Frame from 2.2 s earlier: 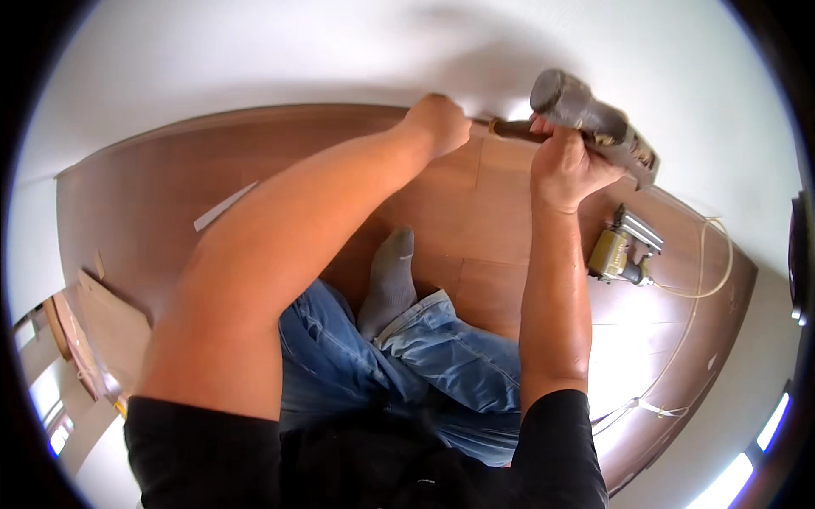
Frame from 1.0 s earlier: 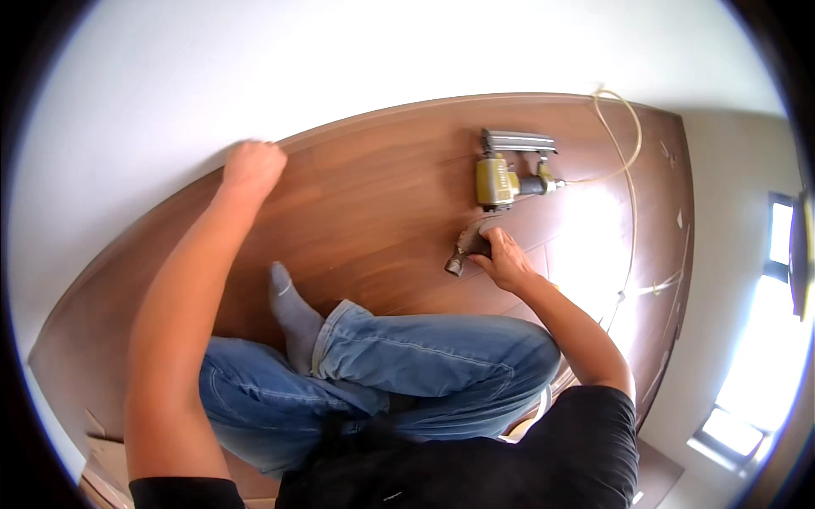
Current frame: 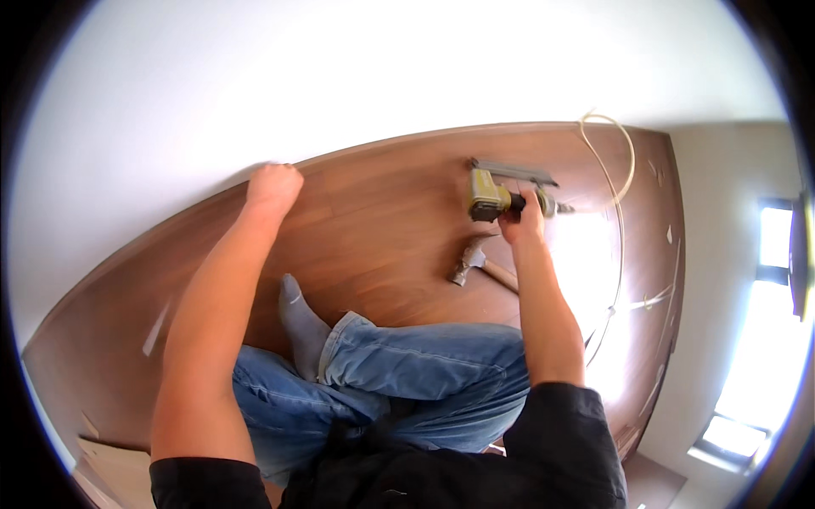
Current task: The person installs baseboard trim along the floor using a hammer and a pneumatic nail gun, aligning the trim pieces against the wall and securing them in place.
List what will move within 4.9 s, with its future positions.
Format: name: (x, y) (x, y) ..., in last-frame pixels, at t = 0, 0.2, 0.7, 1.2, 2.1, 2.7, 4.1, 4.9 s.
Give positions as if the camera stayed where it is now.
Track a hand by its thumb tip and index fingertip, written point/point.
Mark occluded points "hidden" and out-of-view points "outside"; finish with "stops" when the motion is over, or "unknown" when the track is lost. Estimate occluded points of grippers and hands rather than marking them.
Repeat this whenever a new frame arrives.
yellow pneumatic nail gun: (509, 193) (471, 220) (364, 220) (350, 214) (343, 206) (347, 204) (373, 243) (330, 228)
pale yellow air hose: (619, 185) (570, 203) (300, 169) (311, 173) (336, 178) (372, 167) (451, 209) (474, 203)
long brown baseboard trim: (369, 145) (321, 161) (246, 185) (250, 184) (263, 175) (268, 178) (214, 171) (214, 171)
left hand: (280, 185)/(283, 187) (297, 184)/(300, 187) (303, 186)/(308, 187) (312, 178)/(315, 183) (315, 176)/(307, 184) (299, 188)/(302, 186) (136, 389)/(124, 385) (138, 404)/(124, 397)
right hand: (522, 189)/(518, 193) (467, 229)/(481, 222) (360, 246)/(367, 222) (334, 236)/(343, 200) (335, 229)/(341, 200) (340, 229)/(344, 200) (410, 216)/(405, 208) (368, 253)/(385, 258)

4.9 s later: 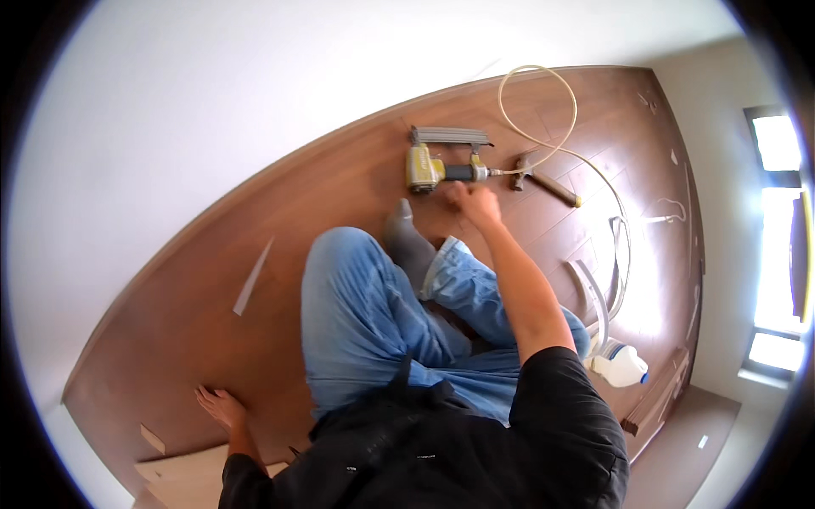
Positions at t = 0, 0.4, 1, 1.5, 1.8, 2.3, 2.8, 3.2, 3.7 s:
claw hammer with wooden handle: (545, 183) (523, 199) (580, 226) (223, 295) (169, 280) (166, 279) (160, 287) stops
long brown baseboard trim: (293, 159) (293, 159) (293, 159) (243, 159) (254, 160) (259, 151) (246, 154) stops
left hand: (216, 391)/(199, 386) (268, 418)/(256, 409) (142, 267)/(142, 266) (184, 234)/(181, 238) (185, 229)/(183, 243) (183, 228)/(183, 243) (157, 238)/(163, 258) stops
right hand: (457, 185)/(469, 192) (542, 193)/(544, 180) (592, 227)/(592, 219) (304, 254)/(300, 234) (237, 243)/(229, 225) (232, 241)/(222, 224) (224, 247)/(215, 231) stops

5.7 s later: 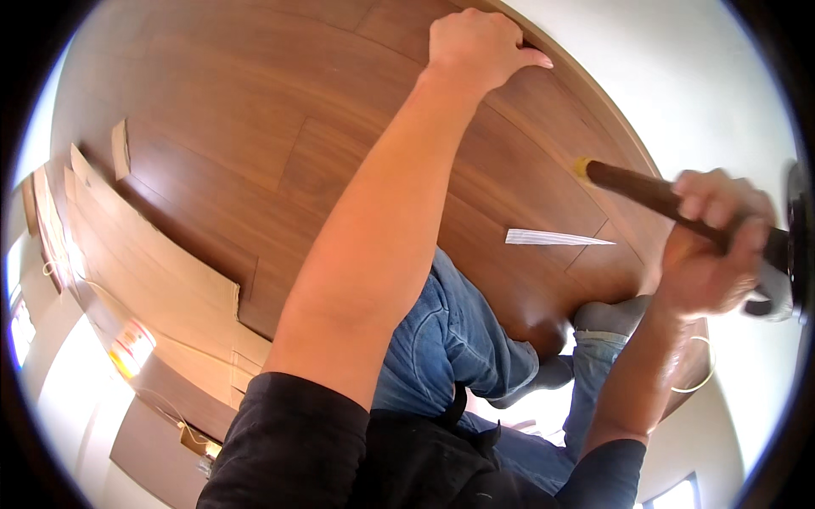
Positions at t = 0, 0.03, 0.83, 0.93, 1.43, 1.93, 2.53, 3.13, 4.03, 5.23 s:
claw hammer with wooden handle: (688, 207) (696, 203) (691, 109) (697, 114) (588, 210) (536, 210) stops
long brown baseboard trim: (563, 59) (565, 59) (558, 61) (563, 62) (560, 67) (568, 69) (575, 68) (542, 47) (564, 78) (661, 161)
left hand: (540, 66)/(495, 60) (541, 63)/(496, 58) (535, 52)/(492, 45) (535, 51)/(493, 44) (546, 61)/(492, 57) (535, 48)/(499, 51) (533, 33)/(489, 48) (529, 35)/(494, 42) (527, 60)/(495, 54) (553, 61)/(538, 75)
right hand: (746, 238)/(719, 202) (767, 236)/(740, 209) (713, 69)/(700, 68) (726, 66)/(701, 86) (596, 215)/(613, 185) (531, 220)/(534, 190) (540, 69)/(543, 84) (546, 59)/(562, 81) (581, 113)/(585, 131) (653, 191)/(638, 185)

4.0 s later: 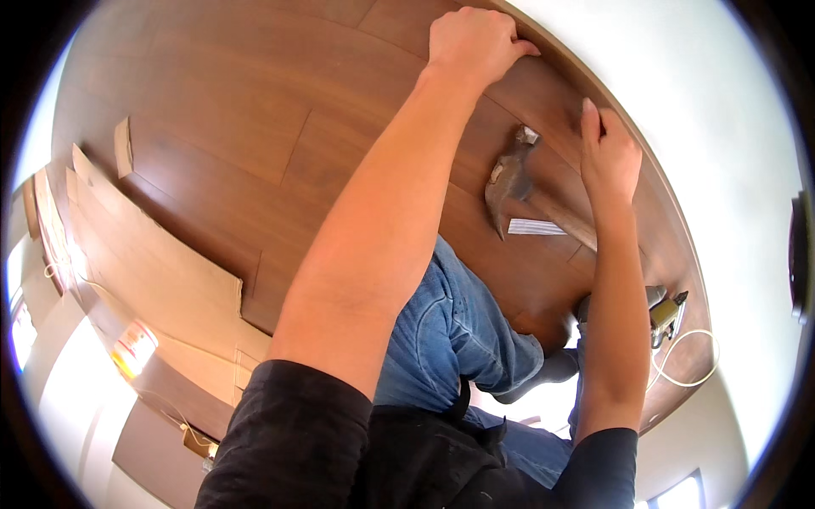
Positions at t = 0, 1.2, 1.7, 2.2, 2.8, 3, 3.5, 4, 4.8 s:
claw hammer with wooden handle: (545, 206) (545, 206) (545, 206) (545, 206) (521, 206) (494, 187) (448, 139) (392, 165) (336, 126)
yellow pneumatic nail gun: (666, 317) (666, 317) (666, 317) (658, 302) (684, 316) (639, 232) (589, 167) (575, 163) (509, 119)
pale yellow air hose: (685, 358) (685, 358) (685, 358) (693, 358) (722, 407) (735, 340) (735, 284) (753, 243) (748, 206)
long brown baseboard trim: (567, 61) (665, 146) (665, 156) (645, 84) (645, 84) (645, 84) (645, 84) (645, 84) (623, 51)
left hand: (531, 52)/(499, 47) (556, 53)/(542, 67) (539, 38)/(527, 52) (539, 150)/(533, 120) (496, 182)/(504, 179) (469, 175)/(477, 169) (456, 164)/(458, 159) (375, 165)/(385, 155) (535, 54)/(538, 67)
right hand: (585, 104)/(589, 123) (658, 184)/(643, 178) (660, 216)/(654, 213) (660, 305)/(652, 293) (660, 300)/(673, 294) (596, 238)/(624, 233) (554, 197)/(596, 171) (540, 190)/(574, 171) (478, 145)/(531, 113)

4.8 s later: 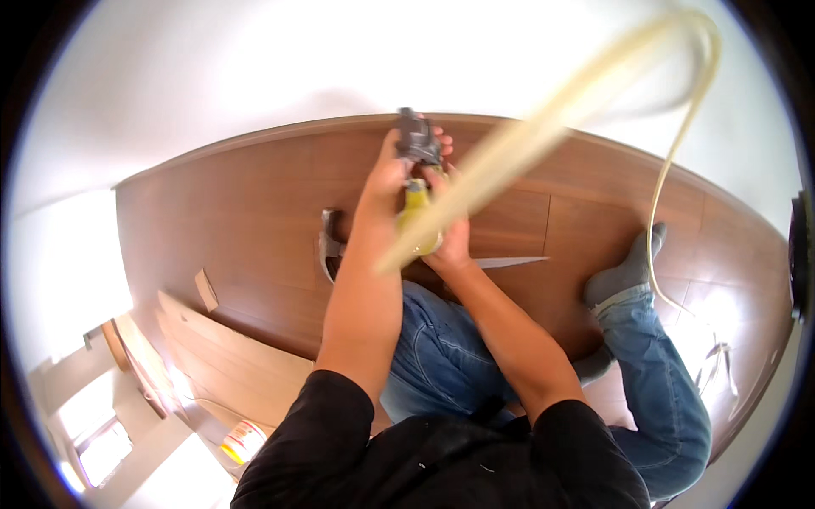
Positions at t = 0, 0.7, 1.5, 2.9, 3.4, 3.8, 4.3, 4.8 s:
yellow pneumatic nail gun: (418, 185) (401, 178) (401, 177) (710, 407) (714, 388) (712, 397) (715, 386) (716, 380)
pale yellow air hose: (611, 83) (208, 259) (221, 265) hidden (773, 185) (772, 168) (722, 334) (773, 359)
long brown baseboard trim: (382, 121) (460, 117) (457, 118) (600, 131) stops
left hand: (419, 126)/(434, 130) (420, 120)/(440, 133) (417, 117)/(438, 131) (496, 190)/(494, 181) (514, 197)/(515, 193) (411, 128)/(388, 121) (506, 195)/(519, 164) (312, 220)/(315, 205)
right hand: (412, 212)/(426, 173) (401, 201)/(418, 165) (407, 202)/(419, 165) (700, 375)/(718, 378) (695, 365)/(717, 361) (692, 373)/(715, 368) (685, 362)/(702, 356) (681, 365)/(699, 354)

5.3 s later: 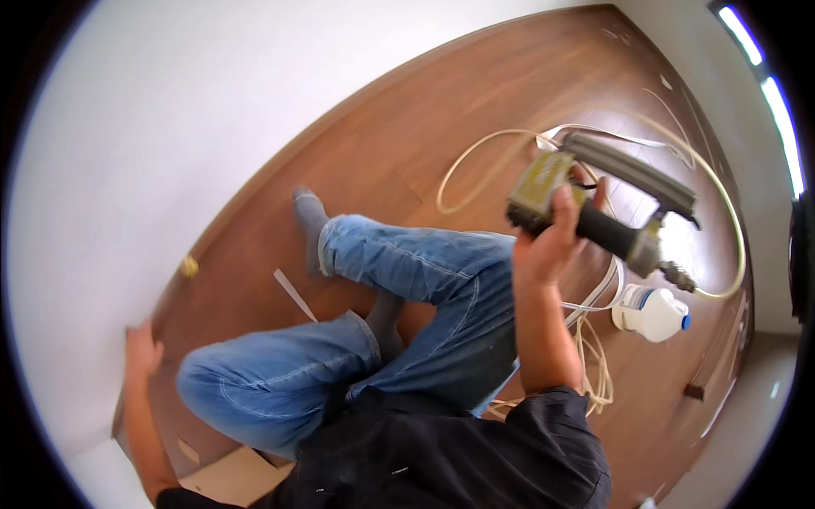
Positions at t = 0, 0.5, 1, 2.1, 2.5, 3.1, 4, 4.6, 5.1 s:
claw hammer with wooden handle: (163, 305) (348, 123) (324, 125) outside outside (705, 42) (773, 137) (792, 209) hidden
yellow pneumatic nail gun: (599, 210) outside outside (617, 507) hidden (784, 268) hidden hidden hidden
pale yellow air hose: (707, 172) (677, 21) hidden (653, 263) (748, 214) (770, 229) (793, 277) hidden hidden
left hand: (160, 342)/(150, 319) (306, 133)/(308, 135) (298, 141)/(296, 144) outside outside (717, 41)/(706, 39) unknown
right hand: (561, 187)/(594, 172) outside outside outside unknown

